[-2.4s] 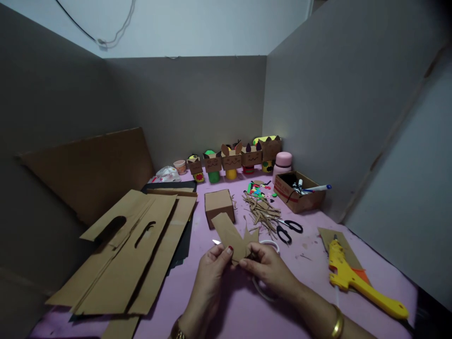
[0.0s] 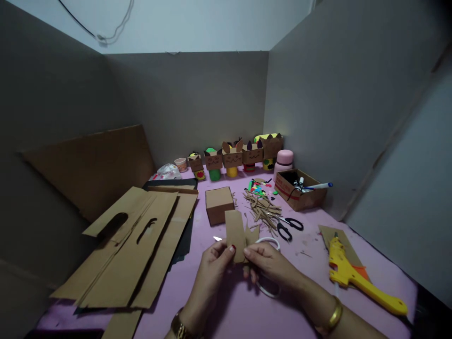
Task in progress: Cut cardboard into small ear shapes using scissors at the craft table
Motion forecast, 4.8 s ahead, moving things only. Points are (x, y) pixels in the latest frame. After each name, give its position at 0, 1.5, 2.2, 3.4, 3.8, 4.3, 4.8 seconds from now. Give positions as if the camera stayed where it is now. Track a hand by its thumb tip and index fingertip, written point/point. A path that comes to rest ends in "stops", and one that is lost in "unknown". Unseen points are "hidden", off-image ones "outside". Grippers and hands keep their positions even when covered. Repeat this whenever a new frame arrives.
small brown cardboard strip: (236, 236) (246, 237) stops
left hand: (238, 246)/(241, 246) (242, 253)/(234, 228) (247, 263)/(247, 243) (249, 268)/(244, 248) stops
right hand: (243, 249)/(243, 266) (247, 240)/(248, 253) (247, 241)/(252, 252) (245, 246)/(249, 256) (246, 243)/(247, 255) (245, 244)/(249, 254) (246, 243)/(251, 252)

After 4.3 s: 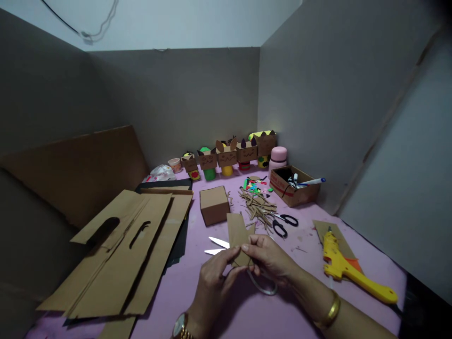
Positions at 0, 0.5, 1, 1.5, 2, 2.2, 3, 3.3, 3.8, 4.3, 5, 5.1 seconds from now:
small brown cardboard strip: (239, 239) (239, 237) (239, 237) (230, 238) (229, 235) (229, 235) (228, 238) (226, 236) (230, 238) (221, 236) (210, 231) (200, 230)
white-handled scissors: (256, 276) (256, 276) (256, 276) (256, 276) (256, 276) (256, 276) (256, 276) (256, 276) (256, 276) (256, 276) (256, 276) (244, 271)
left hand: (242, 266)/(240, 251) (242, 265)/(239, 249) (241, 262)/(232, 236) (234, 249)/(233, 248) (219, 240)/(232, 246) (220, 241)/(232, 246) (237, 252)/(238, 245) (238, 252)/(237, 244) (239, 253)/(239, 248) (235, 249)/(235, 246) (224, 243)/(223, 238) (215, 238)/(213, 233)
right hand: (239, 244)/(244, 254) (240, 243)/(246, 252) (240, 245)/(245, 252) (237, 255)/(239, 257) (236, 253)/(244, 260) (237, 254)/(245, 260) (233, 269)/(239, 261) (234, 268)/(239, 258) (237, 265)/(238, 260) (237, 251)/(241, 257) (241, 249)/(243, 255) (248, 267)/(248, 263)

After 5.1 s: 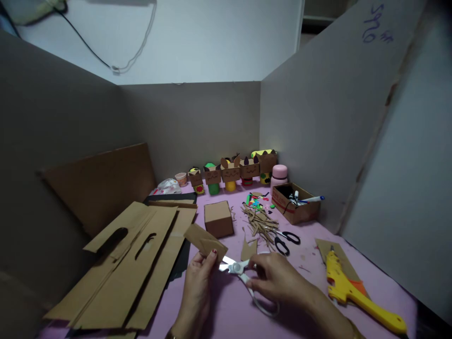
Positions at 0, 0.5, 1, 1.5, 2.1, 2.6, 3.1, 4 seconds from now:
small brown cardboard strip: (206, 242) (196, 238) (190, 234) (191, 211) (210, 229) (209, 230) stops
white-handled scissors: (246, 278) (252, 272) (265, 274) (276, 245) (273, 244) (255, 258) stops
left hand: (220, 251)/(218, 246) (211, 245)/(207, 241) (207, 244)/(200, 239) (210, 219)/(204, 215) (227, 235)/(219, 231) (223, 237)/(217, 234) stops
right hand: (251, 283)/(251, 279) (259, 289)/(249, 273) (256, 285)/(247, 268) (259, 255)/(253, 246) (249, 261)/(244, 242) (240, 290)/(234, 259) (241, 285)/(235, 258) (239, 279)/(236, 251)

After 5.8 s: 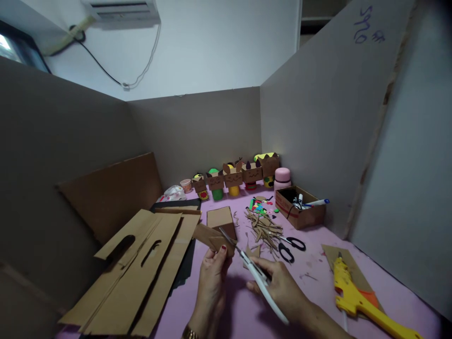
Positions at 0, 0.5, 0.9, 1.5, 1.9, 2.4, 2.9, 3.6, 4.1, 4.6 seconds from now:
small brown cardboard strip: (214, 240) (218, 241) (217, 239) (221, 240) (223, 241) (215, 240) (220, 241) (222, 241) stops
left hand: (229, 246)/(225, 241) (233, 248)/(230, 242) (229, 247)/(226, 241) (230, 249)/(229, 242) (232, 251)/(232, 244) (226, 247)/(224, 239) (231, 249)/(230, 239) (233, 250)/(231, 242) (232, 251)/(232, 244) (234, 254)/(234, 246)
right hand: (245, 286)/(241, 273) (246, 285)/(241, 262) (247, 284)/(240, 264) (251, 292)/(238, 264) (249, 291)/(239, 268) (249, 288)/(238, 269) (249, 289)/(237, 269) (249, 286)/(238, 266) (251, 290)/(241, 269) (255, 294)/(245, 273)

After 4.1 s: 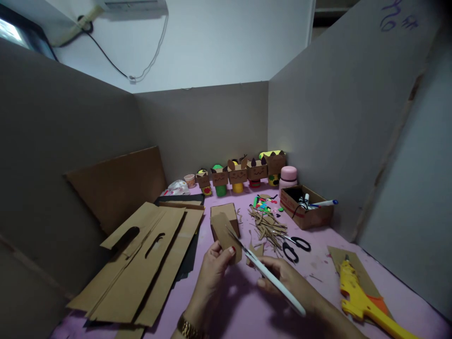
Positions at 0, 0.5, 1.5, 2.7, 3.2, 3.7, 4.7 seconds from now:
small brown cardboard strip: (227, 237) (228, 239) (233, 243) (233, 245) (226, 239) (259, 263) (271, 247)
white-handled scissors: (259, 265) (262, 266) (261, 265) (258, 267) (274, 245) (278, 247) (298, 240)
left hand: (237, 247)/(236, 241) (238, 250)/(238, 243) (244, 255)/(244, 250) (242, 258)/(242, 251) (234, 253)/(234, 243) (264, 288)/(267, 278) (271, 267)/(268, 255)
right hand: (256, 287)/(245, 266) (260, 291)/(248, 269) (256, 286)/(248, 272) (252, 293)/(248, 274) (268, 265)/(262, 250) (265, 265)/(264, 241) (277, 245)/(286, 238)

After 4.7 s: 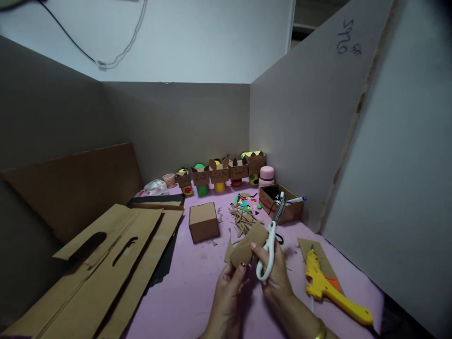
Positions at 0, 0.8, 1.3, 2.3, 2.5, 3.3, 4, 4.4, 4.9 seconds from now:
small brown cardboard strip: (247, 245) (237, 247) (231, 254) (185, 241) (191, 248) (202, 260) (201, 261) (205, 262) (207, 264)
white-handled scissors: (271, 236) (263, 236) (257, 233) (236, 270) (235, 273) (233, 277) (231, 279) (229, 278) (235, 262)
left hand: (247, 263)/(245, 253) (235, 257)/(234, 251) (233, 260)/(232, 260) (179, 245)/(184, 239) (182, 250)/(187, 249) (196, 261)/(201, 260) (194, 262)/(199, 261) (199, 263)/(202, 265) (201, 268)/(205, 268)
right hand: (253, 243)/(261, 235) (245, 248)/(252, 231) (254, 245)/(257, 228) (237, 294)/(232, 280) (237, 297)/(229, 283) (234, 300)/(225, 283) (230, 306)/(225, 288) (228, 302)/(226, 293) (227, 283)/(228, 271)

